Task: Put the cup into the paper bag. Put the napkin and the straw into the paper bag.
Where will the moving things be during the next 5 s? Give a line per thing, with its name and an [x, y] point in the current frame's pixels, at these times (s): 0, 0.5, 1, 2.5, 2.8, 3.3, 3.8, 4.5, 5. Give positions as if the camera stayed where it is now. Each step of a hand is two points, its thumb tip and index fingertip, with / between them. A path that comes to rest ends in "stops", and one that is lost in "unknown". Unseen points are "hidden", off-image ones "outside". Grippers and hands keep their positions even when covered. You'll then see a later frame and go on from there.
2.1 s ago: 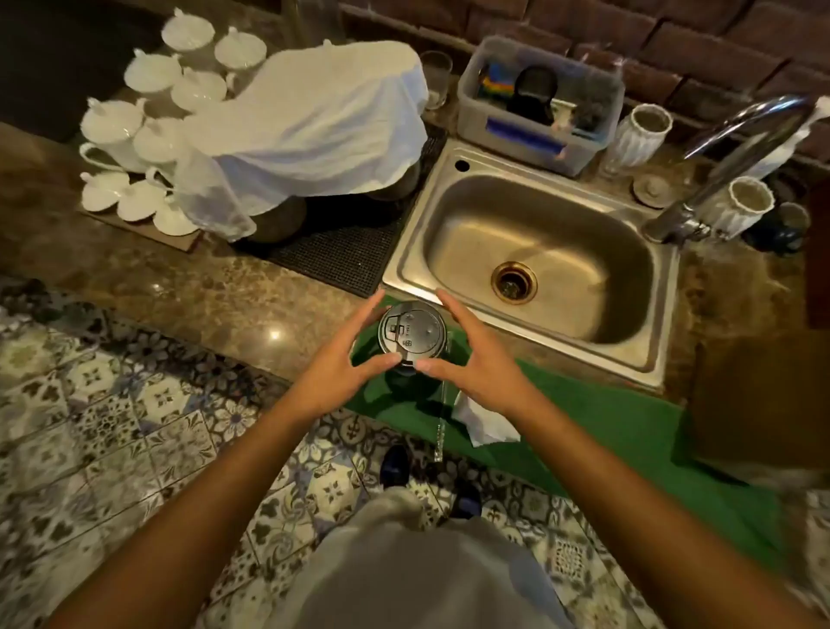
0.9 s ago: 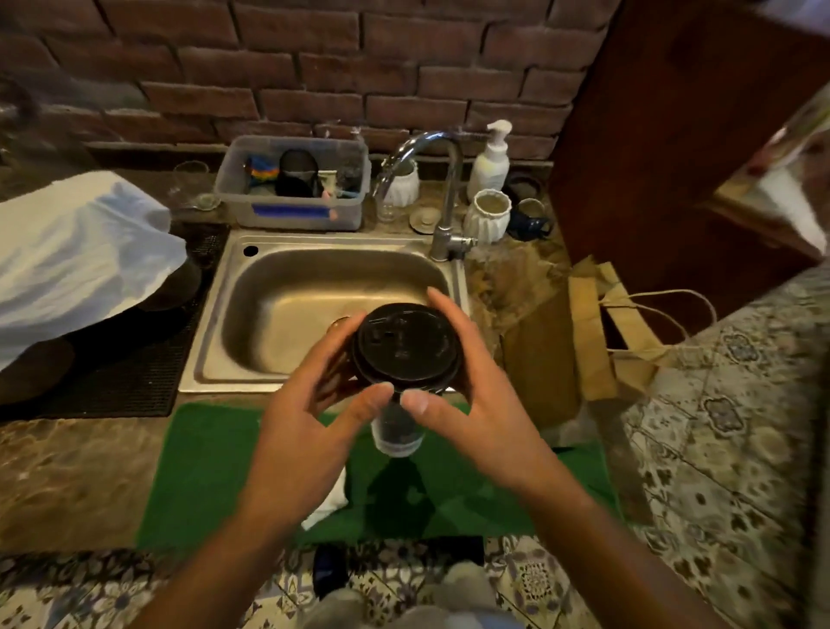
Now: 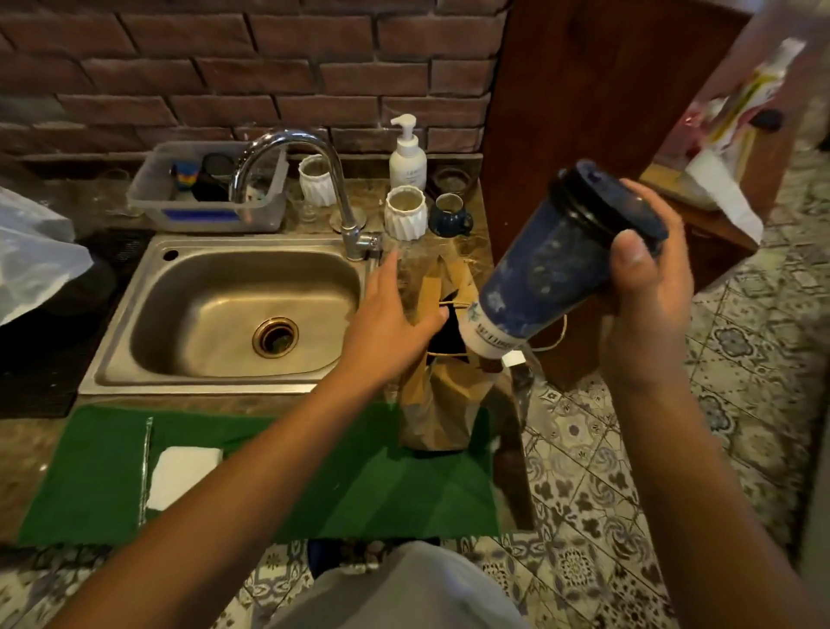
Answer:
blue paper cup with black lid: [560, 259] [606, 228] [541, 277] [412, 359] [392, 352] [369, 353] [377, 366] [387, 384] [387, 384]
brown paper bag with handles: [447, 370] [448, 363] [447, 391] [395, 406] [388, 405] [372, 401] [373, 395] [379, 395] [392, 388]
left hand: [448, 309]/[396, 245] [419, 318]/[402, 270] [408, 330]/[396, 281] [322, 349]/[296, 285] [322, 353]/[296, 291] [310, 352]/[274, 294] [325, 352]/[288, 300] [332, 352]/[293, 305] [310, 355]/[262, 315]
right hand: [627, 230]/[623, 190] [706, 203]/[694, 175] [563, 287]/[603, 236] [399, 401]/[398, 310] [392, 387]/[390, 309] [368, 378]/[378, 339] [396, 338]/[400, 322] [392, 347]/[388, 333] [252, 306]/[254, 265]

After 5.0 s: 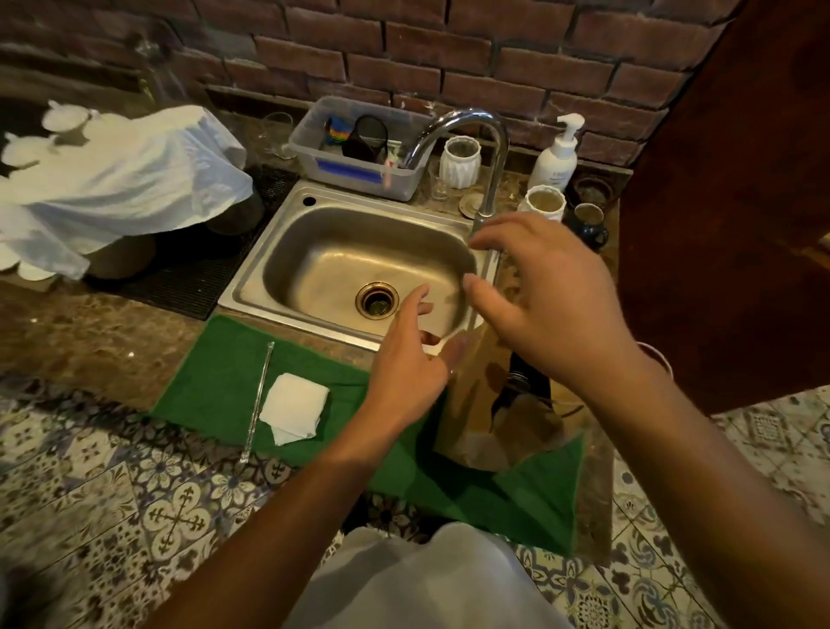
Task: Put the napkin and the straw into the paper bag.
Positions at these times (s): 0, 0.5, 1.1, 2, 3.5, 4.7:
white paper napkin: [294, 407] [294, 407] [285, 406] [285, 340] [698, 309] [589, 344]
wrapped drinking straw: [257, 402] [257, 402] [253, 389] [242, 359] [496, 274] [477, 308]
left hand: [467, 331]/[426, 281] [246, 382]/[217, 352] [246, 424]/[232, 386] [242, 395]/[221, 343] [521, 374]/[488, 312] [476, 356]/[478, 387]
right hand: [465, 274]/[468, 235] [293, 347]/[297, 310] [287, 404]/[314, 375] [305, 339]/[308, 344] [696, 325]/[697, 302] [595, 342]/[604, 314]

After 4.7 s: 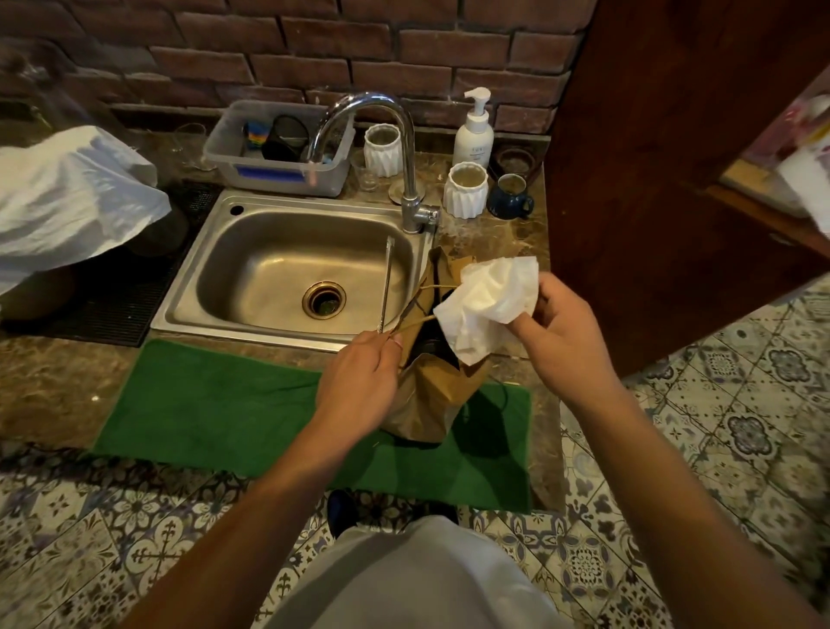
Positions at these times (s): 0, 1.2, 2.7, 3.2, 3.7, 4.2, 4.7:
brown paper bag with handles: [438, 370] [430, 366] [427, 365] [428, 371] [425, 370] [428, 369] [420, 369]
white paper napkin: [488, 305] [433, 358] [431, 313] [413, 354] [421, 331] [403, 361] [420, 324]
wrapped drinking straw: [385, 288] [350, 292] stops
left hand: [393, 335]/[399, 365] [357, 341]/[369, 371] [355, 339]/[365, 372] [356, 340]/[369, 367] [354, 340]/[367, 367] [351, 336]/[366, 361] [350, 334]/[365, 365]
right hand: [496, 302]/[501, 273] [445, 337]/[429, 332] [415, 328]/[440, 293] [420, 333]/[410, 335] [435, 304]/[428, 292] [415, 337]/[381, 335] [443, 291]/[430, 270]

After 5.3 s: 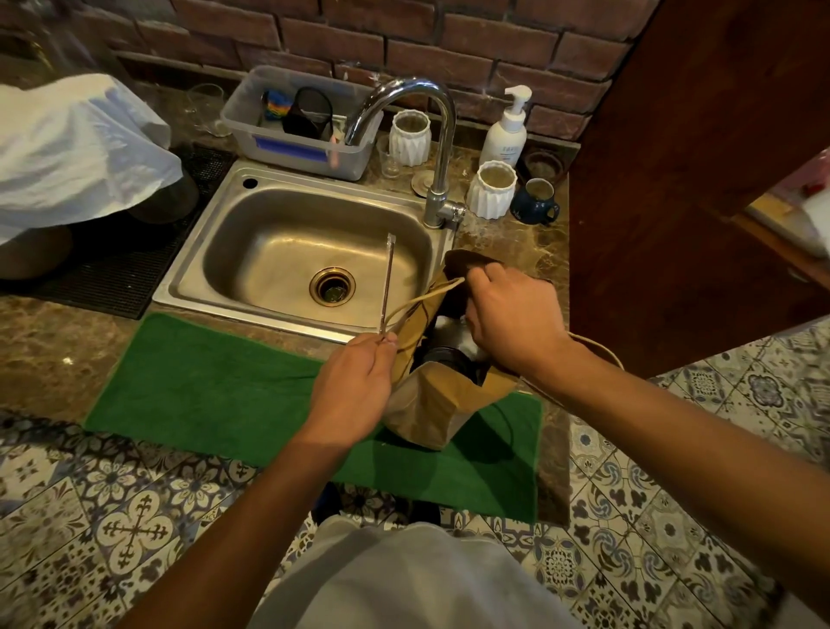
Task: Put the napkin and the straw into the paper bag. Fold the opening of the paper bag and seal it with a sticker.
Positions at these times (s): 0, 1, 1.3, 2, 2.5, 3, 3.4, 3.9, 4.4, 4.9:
brown paper bag with handles: [447, 370] [452, 365] [459, 362] [456, 359] [454, 359] [448, 360] [441, 365] [429, 363] [436, 374] [426, 368]
wrapped drinking straw: [386, 287] [407, 274] [415, 277] [581, 210] [490, 309] hidden hidden hidden hidden hidden
left hand: [389, 334]/[396, 368] [393, 340]/[403, 330] [397, 340]/[409, 332] [391, 331]/[404, 334] [390, 334]/[402, 345] [389, 330]/[400, 335] [384, 324]/[397, 337] [395, 314]/[413, 304] [415, 324]/[418, 303] [389, 355]/[370, 288]
right hand: [471, 300]/[478, 285] [413, 210]/[429, 217] [425, 214]/[434, 240] [692, 133]/[678, 128] [503, 274]/[502, 271] [528, 260]/[522, 254] [524, 339]/[530, 287] [474, 329]/[481, 297] [483, 338]/[488, 321] [483, 333]/[490, 321]

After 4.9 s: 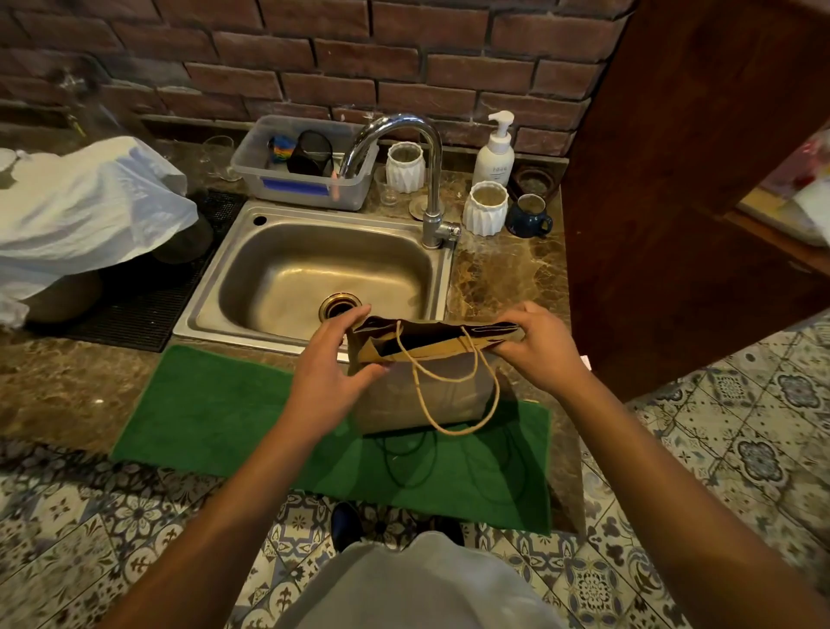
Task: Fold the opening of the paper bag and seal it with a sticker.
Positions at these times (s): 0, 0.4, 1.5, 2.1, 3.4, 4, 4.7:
brown paper bag with handles: [425, 379] [428, 391] [451, 435] [454, 421] [451, 440] [440, 454] [457, 443]
left hand: [388, 367]/[367, 305] [381, 354]/[380, 316] [355, 357]/[387, 350] [428, 382]/[410, 374] [384, 365]/[409, 352] [382, 370]/[401, 370] [438, 402]/[431, 372]
right hand: [479, 342]/[486, 330] [474, 352]/[462, 317] [498, 354]/[486, 344] [487, 360]/[481, 360] [477, 357]/[458, 342] [493, 363]/[465, 356] [446, 390]/[457, 389]

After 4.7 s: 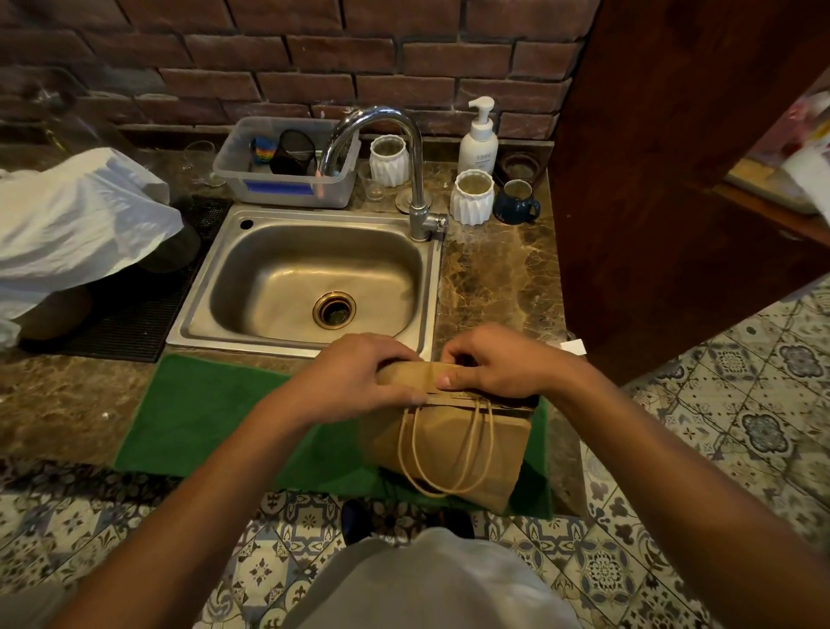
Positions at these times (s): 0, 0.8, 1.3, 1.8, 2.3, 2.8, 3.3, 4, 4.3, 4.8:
brown paper bag with handles: [449, 434] [443, 414] [422, 408] [443, 399] [441, 410] [445, 415] [449, 408] [449, 412] [434, 404] [444, 407]
left hand: [426, 395]/[420, 365] [430, 384]/[410, 374] [410, 371]/[395, 371] [403, 402]/[399, 343] [400, 379]/[408, 333] [412, 396]/[413, 346] [438, 369]/[420, 363] [423, 365]/[418, 370] [401, 363]/[397, 369] [399, 367]/[396, 371]
right hand: [435, 382]/[446, 381] [454, 391]/[465, 373] [477, 372]/[477, 367] [500, 365]/[505, 367] [489, 369]/[478, 350] [453, 377]/[453, 370] [449, 374]/[453, 358] [452, 368]/[455, 358] [534, 317]/[538, 313] [580, 344]/[582, 351]

